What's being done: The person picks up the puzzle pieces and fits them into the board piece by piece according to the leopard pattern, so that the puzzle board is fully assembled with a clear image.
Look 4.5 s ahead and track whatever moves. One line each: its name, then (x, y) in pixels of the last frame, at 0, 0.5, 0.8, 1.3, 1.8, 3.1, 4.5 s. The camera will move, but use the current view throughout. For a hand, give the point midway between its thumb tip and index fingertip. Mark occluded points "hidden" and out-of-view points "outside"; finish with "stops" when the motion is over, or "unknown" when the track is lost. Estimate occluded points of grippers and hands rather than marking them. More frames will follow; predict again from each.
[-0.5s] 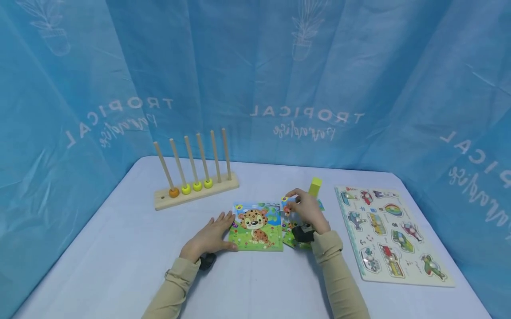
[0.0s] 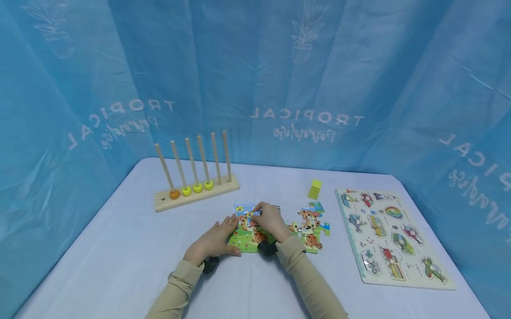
jigsaw piece with leopard forehead: (308, 214) (308, 214) (308, 214) (310, 211) (311, 209) (255, 211) (258, 212)
blue sky corner jigsaw piece: (317, 207) (317, 207) (317, 207) (317, 207) (317, 207) (317, 207) (308, 199)
right hand: (246, 215) (237, 208) (259, 203) (302, 209) (306, 209) (250, 209) (291, 198)

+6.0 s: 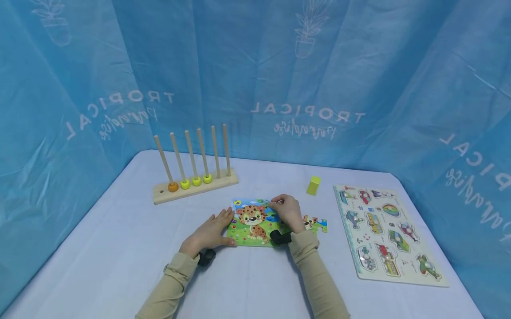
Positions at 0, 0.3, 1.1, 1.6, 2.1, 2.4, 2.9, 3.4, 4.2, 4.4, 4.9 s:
jigsaw piece with flowers and leopard cheek: (290, 222) (290, 222) (290, 222) (290, 222) (289, 222) (289, 213) (274, 211) (244, 219) (240, 221) stops
right hand: (265, 202) (264, 203) (272, 197) (295, 211) (287, 223) (288, 216) (268, 209) (242, 218) (244, 210) (262, 203) (301, 212)

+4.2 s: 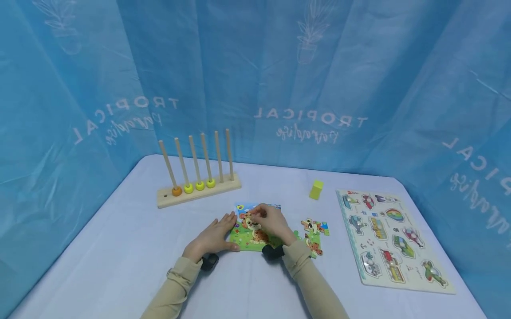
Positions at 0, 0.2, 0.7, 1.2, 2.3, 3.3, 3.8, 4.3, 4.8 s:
jigsaw piece with leopard muzzle: (310, 226) (310, 226) (310, 225) (310, 220) (281, 211) (287, 210) (256, 222) (257, 222) (258, 226)
right hand: (247, 214) (265, 207) (304, 216) (301, 220) (270, 207) (277, 213) (248, 218) stops

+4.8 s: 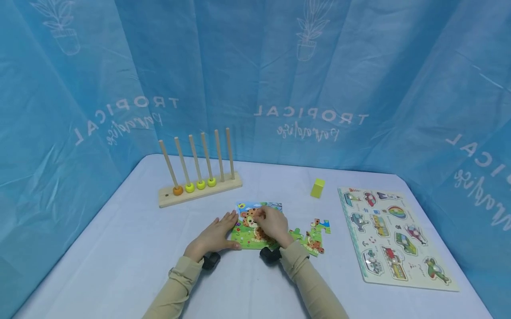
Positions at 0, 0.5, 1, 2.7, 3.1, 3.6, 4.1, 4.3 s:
blue and green edge jigsaw piece: (323, 225) (322, 224) (322, 223) (274, 219) (275, 222) (279, 226) stops
green grass corner jigsaw piece: (297, 235) (297, 235) (297, 235) (297, 235) (297, 235) (297, 235) (296, 235) (294, 222)
right hand: (250, 217) (294, 205) (312, 222) (264, 216) (264, 217) (291, 215) (289, 229) (288, 220)

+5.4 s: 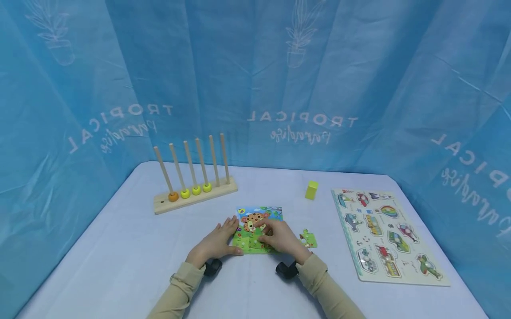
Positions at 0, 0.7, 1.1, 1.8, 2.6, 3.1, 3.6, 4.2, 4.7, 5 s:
green grass corner jigsaw piece: (256, 242) (245, 242) stops
green corner jigsaw piece with leopard tail: (309, 239) (309, 239) (309, 239) (306, 239) (305, 231) (296, 226) (277, 252) (279, 238) stops
right hand: (252, 231) (237, 234) (257, 223) (298, 230) (303, 218) (297, 217) (272, 229) (274, 239) (267, 231) (266, 230)

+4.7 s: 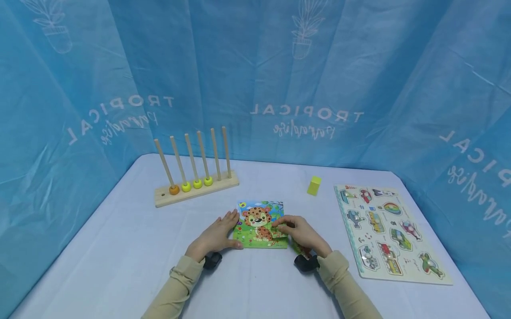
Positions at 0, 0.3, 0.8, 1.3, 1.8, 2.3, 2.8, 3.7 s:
jigsaw piece with leopard paws: (299, 248) (299, 248) (299, 248) (299, 248) (299, 220) (298, 214) (278, 218) (263, 237)
right hand: (268, 227) (268, 226) (268, 228) (290, 231) (291, 222) (291, 212) (274, 212) (253, 230)

